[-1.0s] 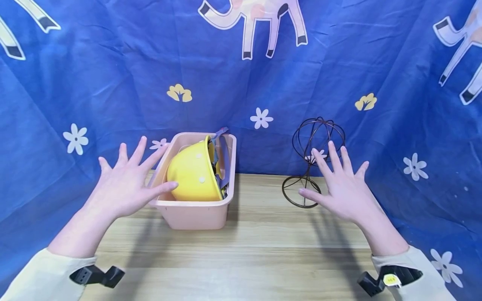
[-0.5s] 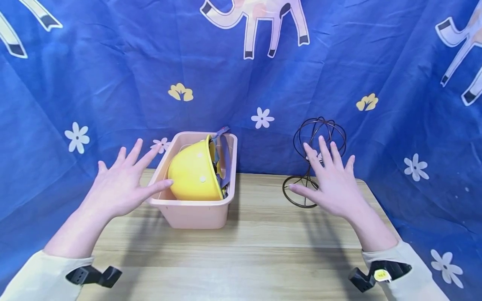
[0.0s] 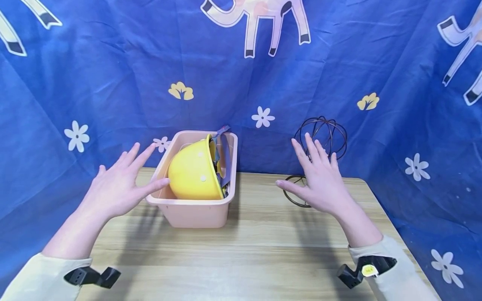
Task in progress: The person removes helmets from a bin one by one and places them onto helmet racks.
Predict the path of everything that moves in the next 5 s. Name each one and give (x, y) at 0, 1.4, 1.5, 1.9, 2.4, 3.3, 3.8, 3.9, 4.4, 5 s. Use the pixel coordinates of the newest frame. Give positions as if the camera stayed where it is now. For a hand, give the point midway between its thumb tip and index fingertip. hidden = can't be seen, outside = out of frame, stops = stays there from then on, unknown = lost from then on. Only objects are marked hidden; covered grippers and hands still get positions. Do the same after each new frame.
left hand: (147, 161) (144, 166) (145, 166) (145, 167) (146, 172) (143, 176) stops
right hand: (273, 160) (239, 159) (239, 159) (231, 159) (224, 160) (214, 159) (206, 160) (205, 160) (201, 163) (195, 165)

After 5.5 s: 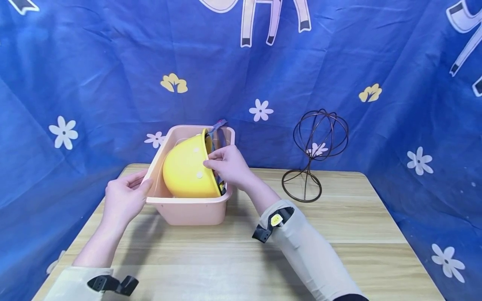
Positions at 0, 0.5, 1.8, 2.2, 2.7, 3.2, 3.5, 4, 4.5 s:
yellow safety helmet: (191, 167) (191, 167) (195, 157) (198, 155) (204, 149) (210, 138) (216, 128) (232, 112) (262, 94)
right hand: (190, 162) (190, 166) (210, 144) (217, 137) (227, 129) (239, 121) (249, 115) (269, 107) (302, 100)

